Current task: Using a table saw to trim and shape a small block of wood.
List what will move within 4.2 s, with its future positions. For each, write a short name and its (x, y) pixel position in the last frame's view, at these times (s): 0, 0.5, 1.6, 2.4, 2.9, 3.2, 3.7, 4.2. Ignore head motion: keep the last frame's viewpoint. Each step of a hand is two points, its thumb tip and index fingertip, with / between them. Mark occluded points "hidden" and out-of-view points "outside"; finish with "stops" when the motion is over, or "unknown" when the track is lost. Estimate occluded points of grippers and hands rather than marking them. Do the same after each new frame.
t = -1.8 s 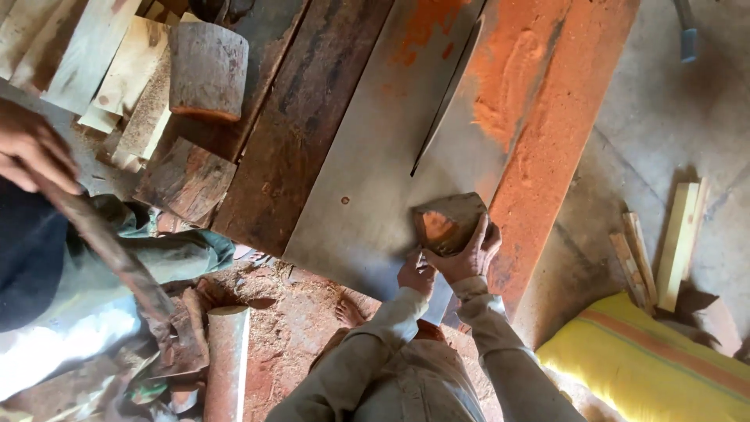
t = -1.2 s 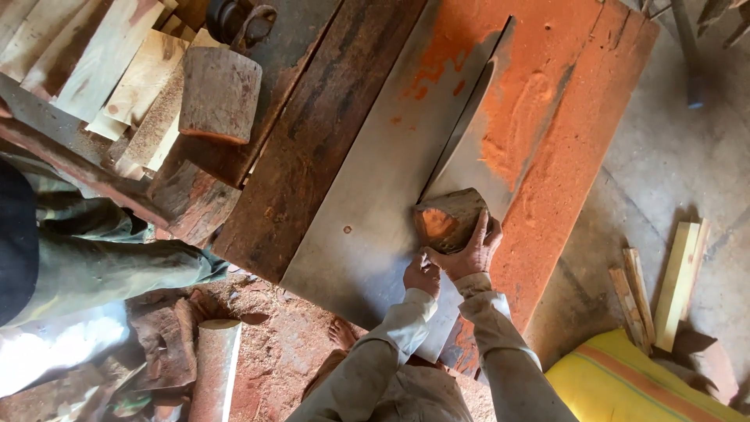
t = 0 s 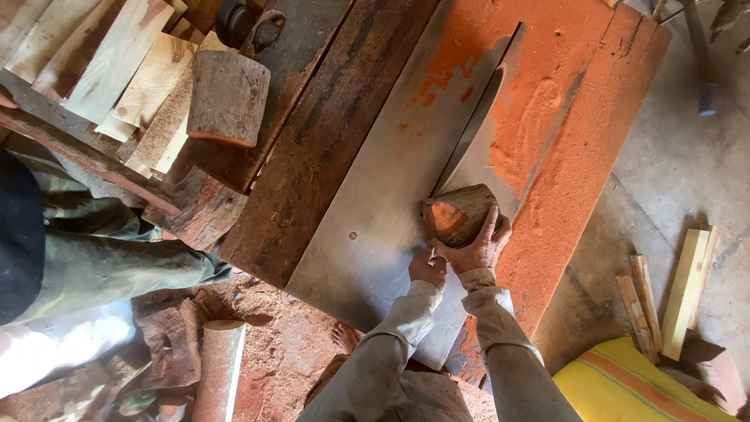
wedge-shaped wood block with grey bark and orange core: (458, 216) (463, 208) (474, 187) (469, 243) (440, 295) (441, 268) (445, 239) (446, 230)
left hand: (445, 254)/(438, 246) (450, 247)/(439, 243) (443, 223)/(441, 226) (374, 364)/(374, 358) (430, 317)/(410, 310) (441, 294)/(414, 288) (454, 269)/(414, 258) (456, 259)/(418, 251)
right hand: (431, 244)/(495, 204) (437, 235)/(501, 197) (446, 215)/(507, 174) (468, 268)/(498, 226) (419, 335)/(474, 283) (430, 309)/(476, 254) (439, 275)/(479, 227) (441, 268)/(480, 217)

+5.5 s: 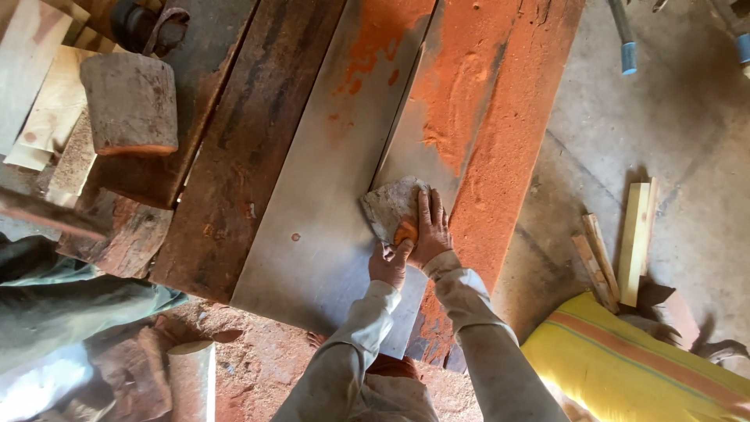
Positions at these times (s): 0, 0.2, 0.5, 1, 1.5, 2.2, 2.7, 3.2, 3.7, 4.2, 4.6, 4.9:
wedge-shaped wood block with grey bark and orange core: (395, 211) (395, 210) (395, 215) (391, 212) (394, 208) (396, 201) (397, 196) (399, 193) (405, 183) (395, 312) (402, 368) outside
left hand: (415, 239)/(386, 238) (413, 238)/(396, 249) (413, 247)/(385, 243) (408, 244)/(392, 250) (413, 237)/(393, 239) (412, 230)/(396, 239) (417, 227)/(397, 227) (416, 224)/(399, 227) (419, 211)/(396, 213) (373, 350)/(356, 320) (366, 362)/(362, 332) (320, 395)/(317, 360)
right hand: (393, 252)/(421, 191) (395, 249)/(423, 190) (393, 254)/(421, 195) (387, 250)/(417, 193) (393, 244)/(420, 188) (392, 239)/(425, 181) (392, 234)/(425, 176) (392, 233)/(427, 173) (395, 220)/(430, 162) (392, 361)/(437, 310) (389, 388)/(426, 354) outside

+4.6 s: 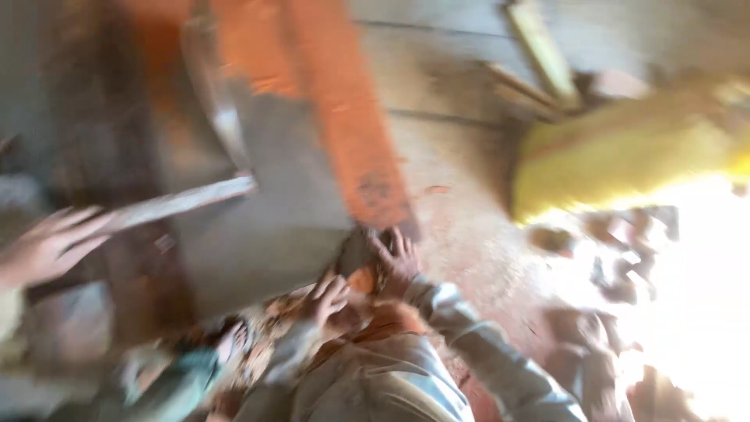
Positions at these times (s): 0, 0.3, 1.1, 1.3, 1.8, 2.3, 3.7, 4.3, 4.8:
wedge-shaped wood block with grey bark and orange core: (363, 264) (526, 299) hidden hidden hidden hidden hidden hidden hidden
wood block with rough reddish-brown bark: (70, 322) (70, 322) (70, 322) (70, 322) (227, 296) (301, 212) (275, 176) (284, 178) (289, 193)
left hand: (341, 284)/(333, 269) (340, 341)/(326, 321) (85, 377)/(69, 383) (117, 331)/(29, 325) outside/(6, 279) (73, 279)/(81, 264) (301, 181)/(310, 201) (315, 202)/(303, 209) (327, 231)/(308, 222)
right hand: (370, 287)/(369, 238) (506, 315)/(542, 281) (414, 309)/(426, 291) (420, 313)/(432, 296) (325, 289)/(323, 288) (329, 249)/(324, 189) (291, 188)/(259, 152) (310, 172)/(285, 128) (312, 211)/(298, 160)

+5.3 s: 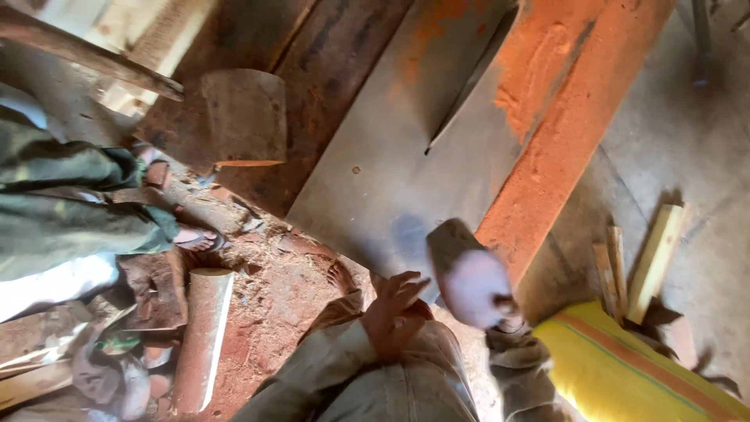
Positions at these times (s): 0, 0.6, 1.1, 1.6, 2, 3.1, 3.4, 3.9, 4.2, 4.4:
wood block with rough reddish-brown bark: (461, 267) (439, 200) (441, 173) (440, 170) (443, 169) (453, 147) (456, 134) (464, 120) (451, 173) (451, 190)
left hand: (422, 316)/(424, 277) (448, 221)/(417, 219) (449, 197)/(421, 200) (446, 193)/(416, 197) (446, 192)/(416, 197) (455, 167)/(432, 175) (464, 155)/(438, 166) (468, 141)/(449, 154) (445, 203)/(428, 203) (434, 223)/(422, 214)
right hand: (454, 273)/(455, 245) (440, 235)/(462, 179) (447, 200)/(466, 150) (447, 197)/(466, 148) (449, 194)/(468, 146) (458, 166)/(480, 123) (463, 156)/(485, 112) (469, 142)/(492, 101) (450, 210)/(486, 165) (441, 222)/(493, 179)

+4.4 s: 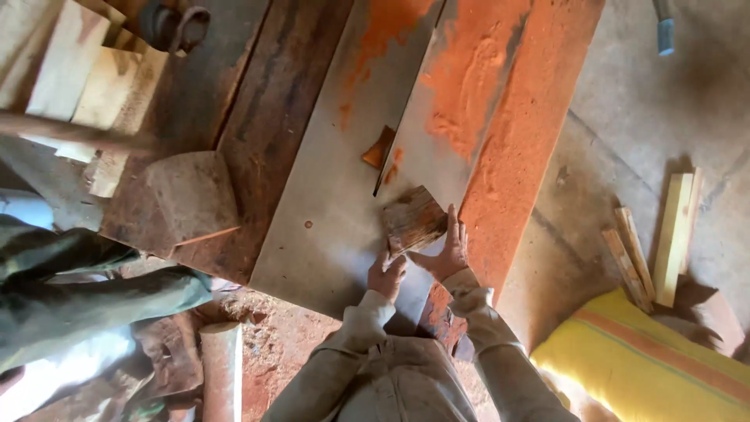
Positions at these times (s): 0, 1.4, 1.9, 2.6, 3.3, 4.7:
wood block with rough reddish-brown bark: (414, 220) (404, 192) (404, 187) (410, 177) (416, 254) (404, 197)
left hand: (405, 255)/(395, 246) (396, 230)/(390, 227) (398, 223)/(393, 220) (401, 212)/(392, 206) (416, 292)/(409, 287) (403, 211)/(389, 222)
right hand: (405, 258)/(450, 205) (384, 229)/(434, 173) (386, 223)/(436, 168) (389, 212)/(441, 158) (427, 294)/(428, 238) (398, 224)/(430, 178)

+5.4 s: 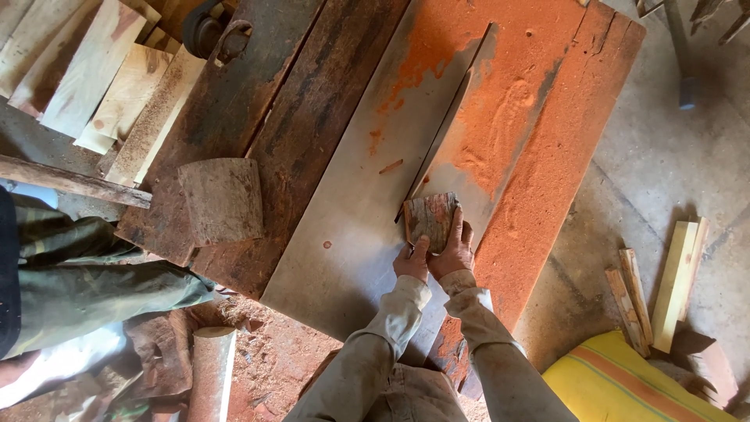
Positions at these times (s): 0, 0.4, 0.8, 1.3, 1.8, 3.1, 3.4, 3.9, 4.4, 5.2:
wood block with rough reddish-brown bark: (431, 220) (437, 213) (436, 287) (428, 262) (429, 240) (428, 231) (430, 230) (430, 225) (435, 215) (413, 310)
left hand: (426, 232)/(409, 239) (431, 223)/(410, 228) (444, 337)/(436, 330) (422, 290)/(409, 289) (425, 263)/(408, 259) (422, 248)/(414, 259) (423, 246)/(414, 259) (425, 240)/(421, 252) (429, 230)/(425, 245) (414, 339)/(402, 331)
right hand: (422, 245)/(460, 208) (424, 237)/(464, 201) (469, 305)/(462, 260) (427, 280)/(461, 254) (451, 230)/(457, 230) (445, 215)/(455, 222) (447, 212)/(454, 221) (450, 208)/(456, 216) (455, 196)/(459, 206) (421, 304)/(444, 264)

